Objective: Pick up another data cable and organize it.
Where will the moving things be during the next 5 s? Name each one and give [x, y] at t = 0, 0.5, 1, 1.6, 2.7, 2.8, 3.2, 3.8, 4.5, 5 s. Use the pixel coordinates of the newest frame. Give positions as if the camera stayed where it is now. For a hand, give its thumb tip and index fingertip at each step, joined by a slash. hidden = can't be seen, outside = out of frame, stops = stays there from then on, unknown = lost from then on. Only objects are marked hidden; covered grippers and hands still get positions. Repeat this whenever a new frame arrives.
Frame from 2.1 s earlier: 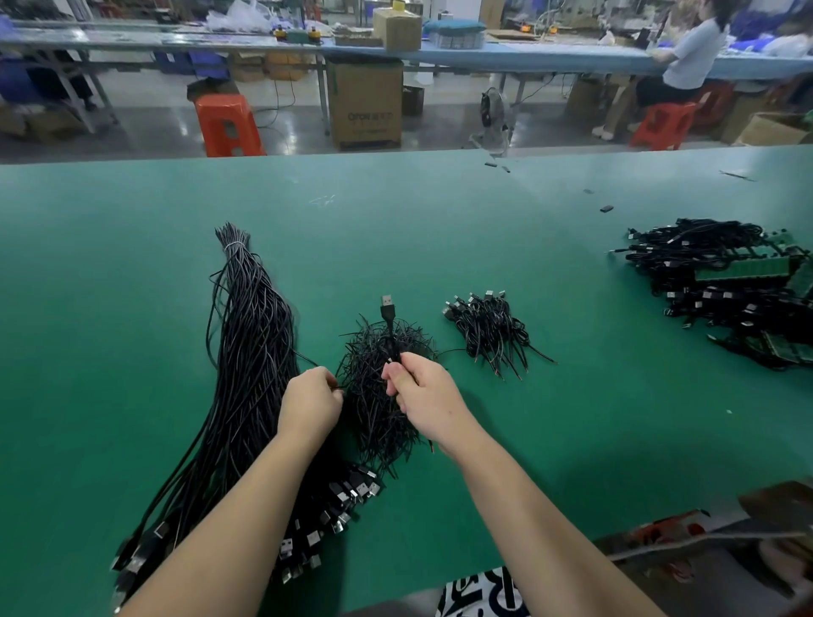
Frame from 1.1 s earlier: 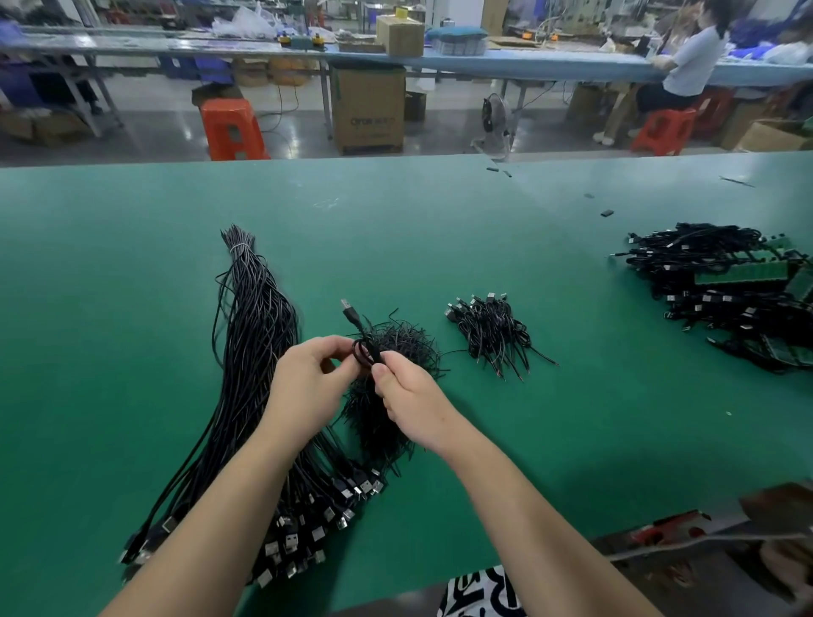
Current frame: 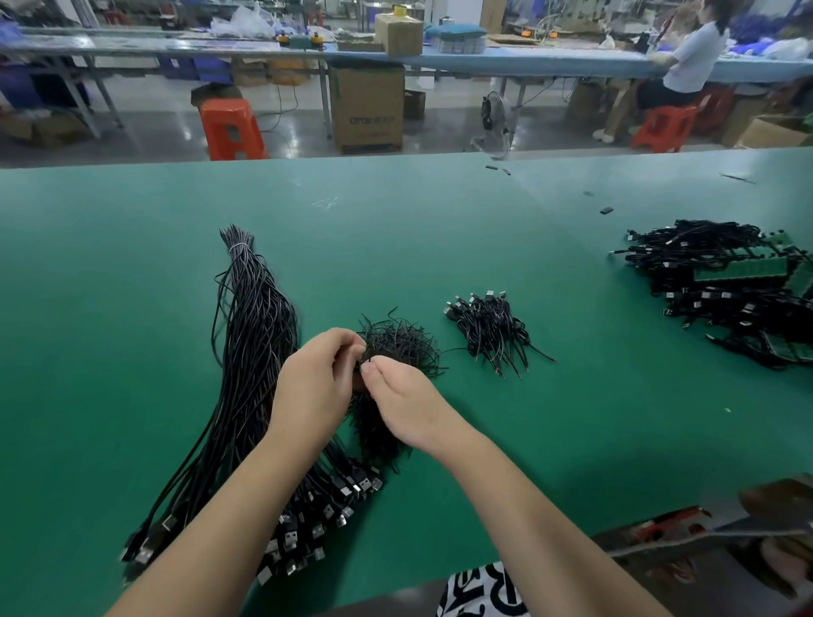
black USB data cable: [360, 370] [358, 378] [366, 380] [386, 367] [377, 361] [375, 360] [385, 373] [371, 353] [378, 361] [381, 376]
black twist tie: [361, 360] [360, 371] [368, 372] [375, 358] [369, 359] [364, 356] [377, 357] [361, 353] [366, 354] [372, 362]
left hand: [353, 345]/[360, 347] [364, 354]/[353, 374] [362, 360]/[366, 365] [359, 360]/[357, 361] [362, 360]/[359, 364] [357, 360]/[355, 363] [370, 363]/[365, 368] [355, 358]/[353, 363] [356, 354]/[357, 367] [365, 369]/[364, 366]
right hand: [362, 364]/[381, 392] [359, 382]/[371, 395] [370, 378]/[371, 377] [373, 381]/[363, 364] [378, 362]/[370, 353] [385, 369]/[372, 334] [374, 353]/[380, 340] [368, 352]/[364, 351] [371, 374]/[363, 348] [376, 360]/[379, 350]

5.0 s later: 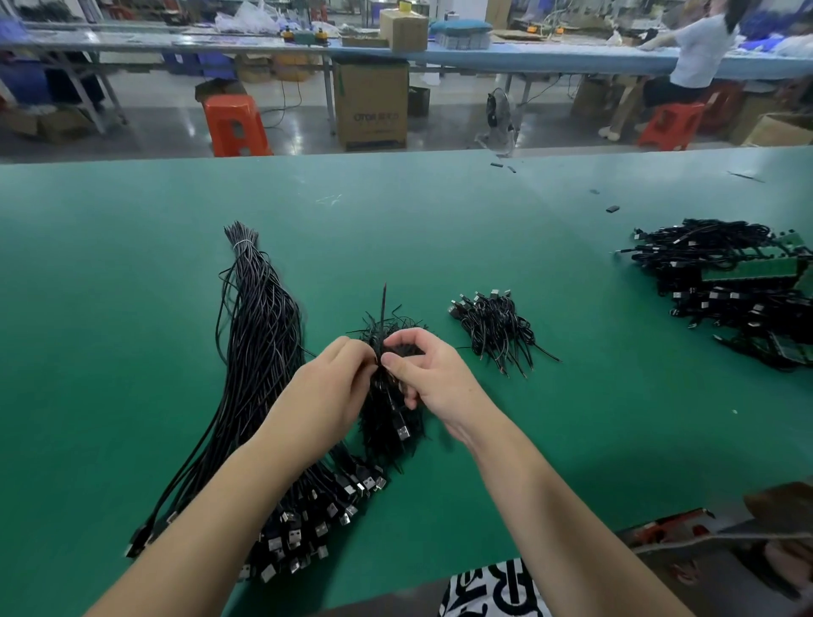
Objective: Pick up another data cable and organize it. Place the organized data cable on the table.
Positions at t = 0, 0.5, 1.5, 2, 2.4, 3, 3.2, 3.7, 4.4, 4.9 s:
black USB data cable: [386, 375] [380, 368] [383, 369] [416, 361] [517, 296] [507, 314] hidden hidden hidden hidden
black USB data cable: hidden hidden hidden hidden hidden hidden hidden hidden [314, 406] [352, 340]
left hand: [370, 367]/[369, 365] [362, 357]/[362, 363] [366, 361]/[370, 354] [356, 349]/[339, 339] [306, 393]/[295, 377] [297, 393]/[300, 391] [296, 389]/[299, 385] [286, 384]/[298, 377] [288, 368]/[304, 380] [346, 347]/[355, 352]
right hand: [381, 358]/[384, 349] [385, 370]/[366, 346] [384, 356]/[365, 370] [409, 354]/[409, 351] [506, 287]/[516, 294] [501, 300]/[512, 306] [485, 275]/[485, 279] [304, 487]/[317, 451] [318, 418]/[302, 416] [351, 337]/[337, 332]

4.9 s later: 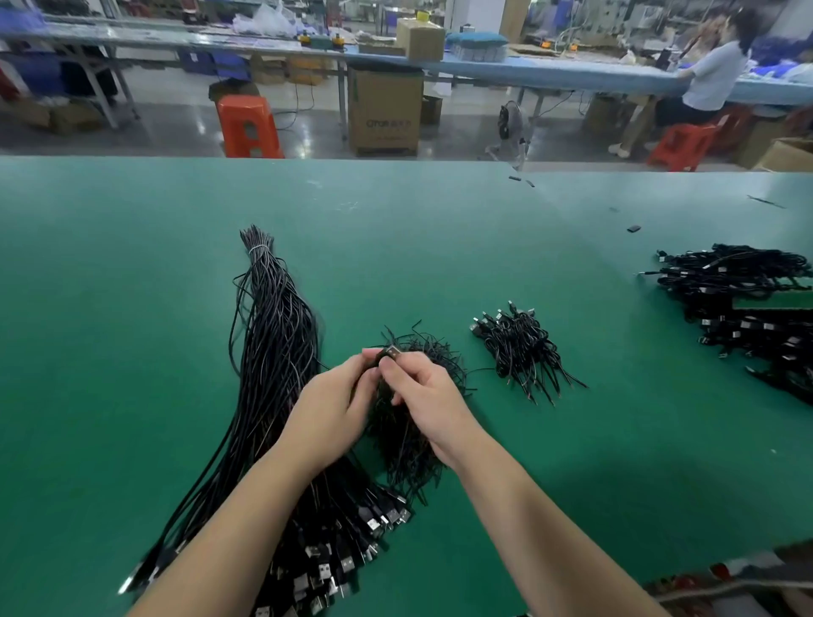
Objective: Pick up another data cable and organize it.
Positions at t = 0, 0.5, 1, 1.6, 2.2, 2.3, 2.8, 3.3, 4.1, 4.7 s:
black USB data cable: [381, 361] [371, 352] [387, 348] [367, 383] [409, 360] [410, 360] [385, 341] [357, 345] [349, 333] [359, 371]
left hand: [376, 369]/[383, 374] [366, 356]/[375, 354] [388, 356]/[407, 361] [334, 300]/[351, 328] [374, 360]/[383, 387] [376, 354]/[377, 381] [334, 267]/[357, 298] [362, 243]/[357, 263] [364, 310]/[382, 316] [378, 347]/[410, 354]
right hand: [381, 359]/[366, 352] [372, 394]/[348, 357] [356, 398]/[334, 425] [427, 382]/[408, 401] [465, 324]/[467, 357] [463, 330]/[470, 357] [466, 337]/[445, 350] [369, 379]/[363, 365] [346, 345]/[333, 372] [367, 378]/[353, 416]

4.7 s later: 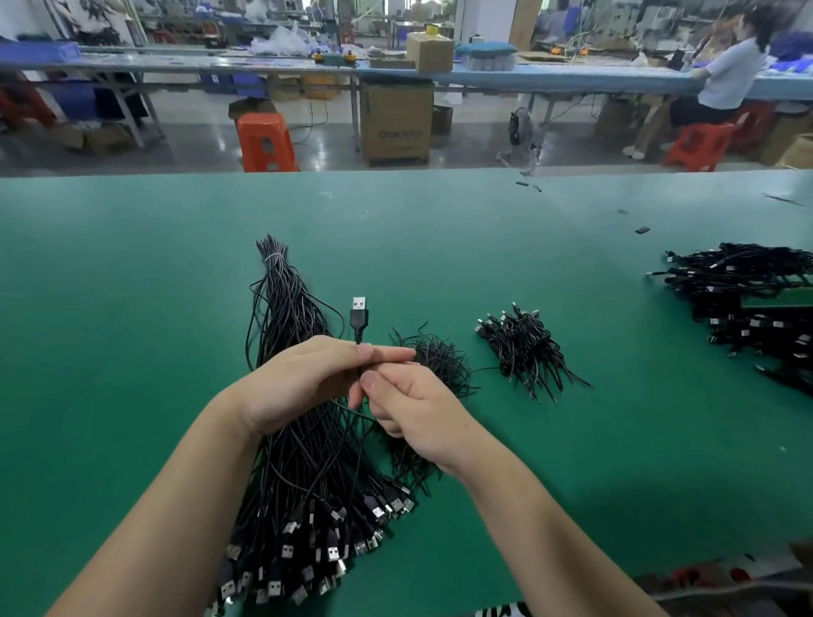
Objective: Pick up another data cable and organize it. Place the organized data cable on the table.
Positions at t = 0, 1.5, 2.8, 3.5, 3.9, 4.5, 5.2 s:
black USB data cable: [360, 364] [366, 393] [370, 375] [366, 384] [386, 385] [425, 388] [404, 378]
left hand: [375, 341]/[407, 349] [363, 400]/[376, 435] [369, 389]/[385, 400] [355, 330]/[375, 348] [395, 355]/[416, 382] [412, 365]/[413, 400] [402, 356]/[390, 373]
right hand: [367, 370]/[354, 404] [396, 372]/[400, 394] [389, 363]/[389, 385] [371, 409]/[367, 411] [374, 413]/[396, 405] [404, 404]/[422, 404] [390, 385]/[383, 381]

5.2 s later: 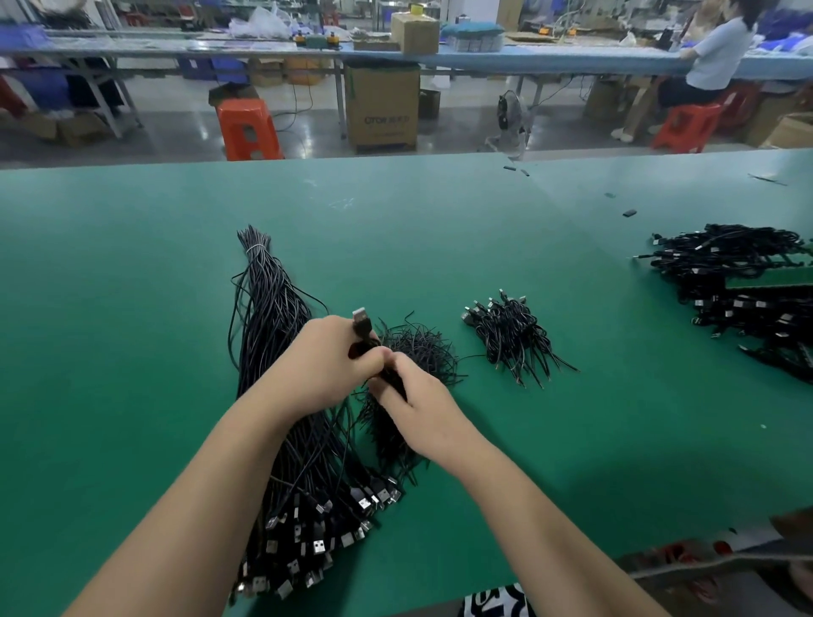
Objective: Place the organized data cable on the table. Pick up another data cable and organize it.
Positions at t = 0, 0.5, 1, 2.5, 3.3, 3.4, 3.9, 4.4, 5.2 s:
black USB data cable: [386, 369] [409, 350] [416, 357] [399, 359] [395, 377] [396, 377] [391, 386] [391, 386] [387, 393]
black twist tie: hidden hidden [359, 385] [391, 369] [399, 367] [397, 367] [392, 378] [387, 381] [386, 390]
left hand: [383, 347]/[372, 364] [352, 379]/[360, 379] [352, 385]/[360, 384] [389, 372]/[395, 374] [384, 359]/[391, 364] [386, 356]/[391, 363] [388, 375]/[390, 386] [386, 346]/[382, 379] [382, 375]/[382, 385]
right hand: [372, 376]/[365, 372] [414, 358]/[411, 385] [419, 365]/[412, 394] [410, 362]/[397, 377] [402, 370]/[400, 395] [404, 369]/[397, 398] [391, 391]/[406, 410] [396, 388]/[411, 407] [389, 400]/[406, 403]

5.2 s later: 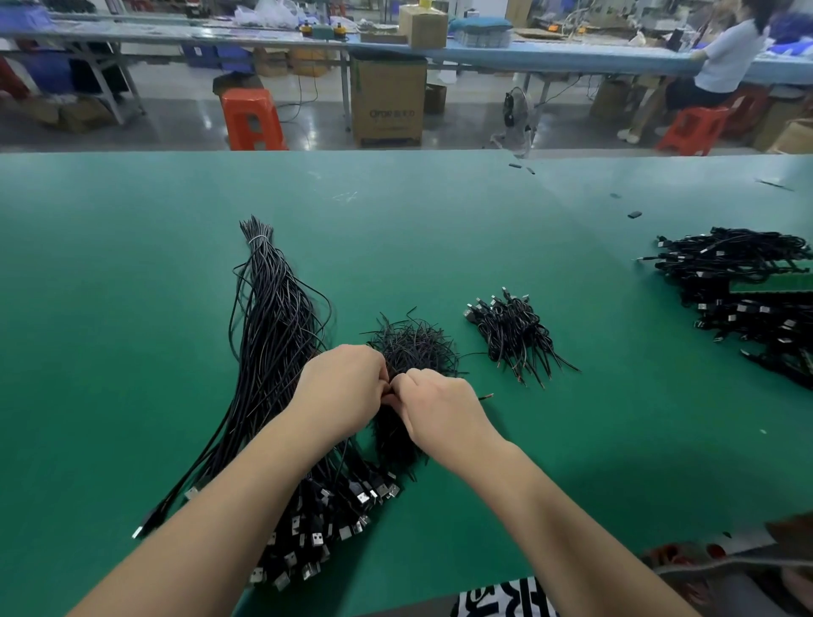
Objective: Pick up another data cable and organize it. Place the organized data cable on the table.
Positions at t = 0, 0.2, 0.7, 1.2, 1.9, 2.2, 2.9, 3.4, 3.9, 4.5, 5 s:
black USB data cable: [389, 388] [385, 373] [390, 372] [399, 355] [390, 353] [390, 353] [399, 350] [393, 368] [394, 368] [485, 321] [514, 324]
black twist tie: [387, 385] [378, 376] [385, 359] [391, 352] [380, 351] [382, 353] [382, 352] [390, 362] [387, 359] hidden hidden
left hand: [384, 370]/[384, 380] [374, 364]/[370, 371] [382, 356]/[382, 365] [376, 350]/[383, 353] [371, 346]/[374, 354] [368, 352]/[372, 357] [373, 351]/[377, 355] [348, 371]/[373, 367] [385, 353]/[367, 346] [314, 378]/[297, 350] [306, 385]/[295, 357]
right hand: [391, 395]/[407, 399] [399, 378]/[402, 360] [404, 361]/[402, 345] [406, 342]/[406, 336] [378, 361]/[380, 341] [384, 355]/[385, 354] [387, 362]/[378, 360] [392, 352]/[388, 390] [386, 361]/[373, 380] [479, 319]/[492, 332] [504, 317]/[525, 315]

